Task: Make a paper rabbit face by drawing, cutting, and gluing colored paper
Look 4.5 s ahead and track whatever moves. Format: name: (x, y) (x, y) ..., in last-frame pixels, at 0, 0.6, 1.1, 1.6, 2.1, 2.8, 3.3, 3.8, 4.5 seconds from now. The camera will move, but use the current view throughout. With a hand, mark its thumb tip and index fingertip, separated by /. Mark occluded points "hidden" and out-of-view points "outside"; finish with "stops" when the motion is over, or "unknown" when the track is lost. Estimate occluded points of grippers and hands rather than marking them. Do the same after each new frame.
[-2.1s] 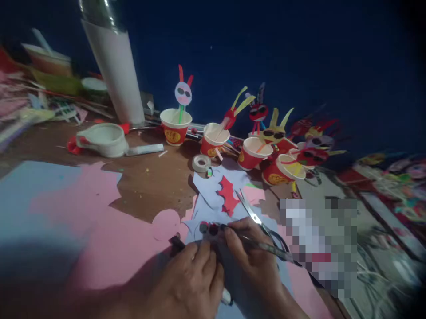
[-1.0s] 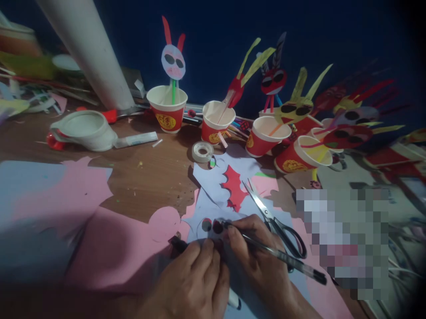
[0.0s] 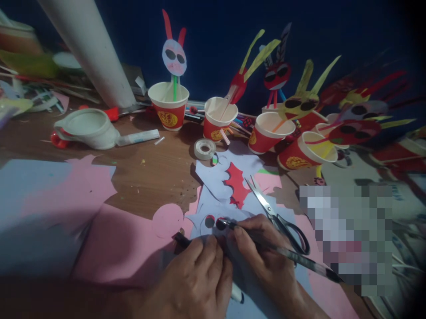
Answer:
black and clear gel pen: (282, 252) (286, 248) (290, 250) (277, 255) (267, 268) (252, 256) (316, 279) (260, 271) (246, 268)
round paper rabbit face cutout: (215, 227) (216, 227) (215, 235) (218, 245) (216, 235) (214, 235) (249, 234) (225, 252) (222, 256)
left hand: (223, 281)/(228, 260) (222, 281)/(230, 261) (222, 295)/(228, 271) (222, 299)/(232, 275) outside/(233, 301) outside/(232, 302) outside/(231, 296) outside/(226, 313) outside/(226, 317)
right hand: (238, 229)/(239, 232) (239, 228)/(239, 225) (249, 222)/(250, 215) (243, 219)/(239, 215) (242, 228)/(239, 219) (233, 230)/(233, 214) (268, 231)/(282, 214) (241, 245)/(238, 225) (238, 245)/(231, 230)

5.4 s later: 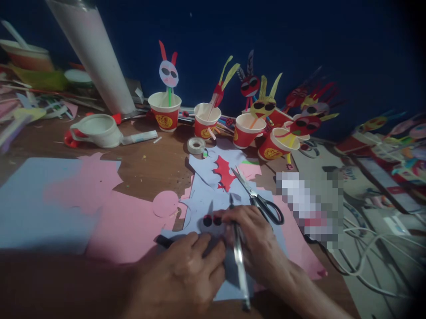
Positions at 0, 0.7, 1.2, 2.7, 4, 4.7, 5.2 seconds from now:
black and clear gel pen: (238, 254) (271, 239) (263, 237) (270, 237) (274, 238) (273, 244) (276, 241)
left hand: (210, 274)/(214, 264) (214, 261)/(221, 256) (216, 254)/(219, 256) (214, 261)/(220, 259) (217, 263)/(220, 259) (220, 269)/(220, 259) (215, 261)/(220, 257)
right hand: (233, 229)/(220, 223) (235, 224)/(233, 221) (232, 223)/(231, 221) (236, 222)/(235, 221) (237, 221)/(236, 223) (239, 228)/(238, 229) (240, 221)/(241, 217)

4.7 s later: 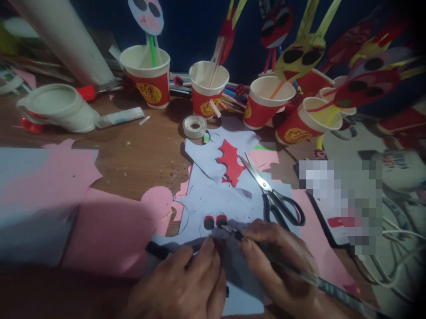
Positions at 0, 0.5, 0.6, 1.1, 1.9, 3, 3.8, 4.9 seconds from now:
black and clear gel pen: (300, 274) (304, 270) (305, 269) (296, 263) (275, 270) (275, 260) (276, 265) (275, 263)
left hand: (222, 288)/(222, 272) (216, 281)/(222, 269) (216, 282)/(222, 270) (219, 285)/(222, 271) (214, 279)/(223, 274) (220, 285)/(219, 273) (218, 285)/(223, 271) (216, 280)/(223, 268)
right hand: (248, 241)/(247, 244) (250, 231)/(252, 227) (247, 231)/(250, 230) (243, 227)/(246, 229) (243, 246)/(238, 233) (248, 243)/(250, 232) (238, 236)/(238, 235) (236, 235)/(238, 235)

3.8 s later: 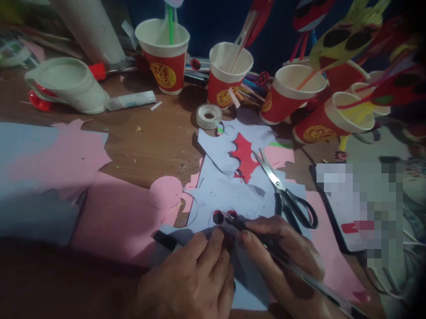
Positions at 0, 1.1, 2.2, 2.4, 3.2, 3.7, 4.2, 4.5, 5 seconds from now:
black and clear gel pen: (294, 268) (292, 266) (295, 265) (298, 267) (293, 265) (302, 280) (287, 273) (285, 273) (299, 279)
left hand: (227, 280)/(231, 267) (225, 276)/(231, 264) (226, 280)/(232, 261) (227, 283)/(231, 264) (227, 283)/(231, 267) (229, 276)/(229, 267) (224, 284)/(227, 270) (223, 292)/(224, 274) (223, 284)/(224, 268)
right hand: (251, 233)/(252, 232) (248, 232)/(250, 233) (251, 232)/(253, 233) (254, 232)/(256, 234) (248, 231)/(251, 231) (260, 248)/(261, 249) (252, 232)/(242, 222) (252, 231)/(242, 221) (270, 255)/(244, 234)

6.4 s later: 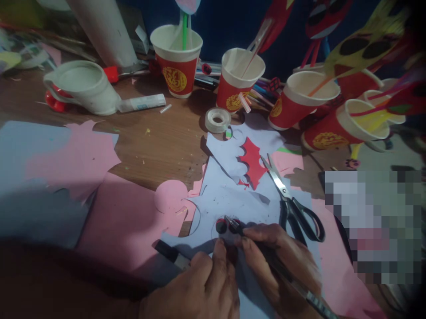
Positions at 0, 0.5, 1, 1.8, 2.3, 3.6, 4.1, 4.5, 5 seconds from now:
black and clear gel pen: (281, 271) (298, 264) (314, 258) (306, 239) (304, 238) (288, 239) (293, 240) (293, 242) (357, 282)
round paper rabbit face cutout: (227, 232) (228, 231) (224, 212) stops
light blue paper sheet: (233, 257) (233, 257) (233, 257) (226, 259) (215, 259) (209, 236) (211, 237) (211, 236) (210, 239)
left hand: (229, 304)/(231, 275) (229, 293)/(229, 273) unknown

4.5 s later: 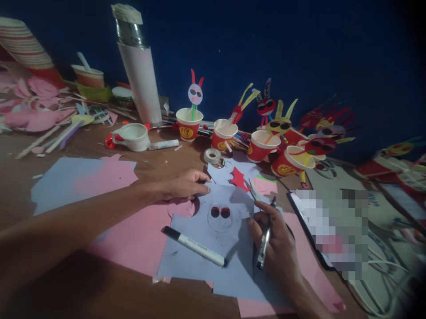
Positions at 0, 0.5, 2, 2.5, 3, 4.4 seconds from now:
black and clear gel pen: (266, 236) (297, 248) (294, 257) (239, 249) (237, 245) hidden
white marker with black cap: (194, 245) (194, 245) (194, 245) (193, 261) (192, 283) (157, 171)
left hand: (210, 191)/(210, 194) (212, 196)/(208, 201) (216, 263)/(229, 251) unknown
right hand: (252, 220)/(255, 205) (284, 224)/(280, 201) (259, 231)/(259, 230) (229, 289)/(225, 258) (226, 276)/(224, 257) unknown

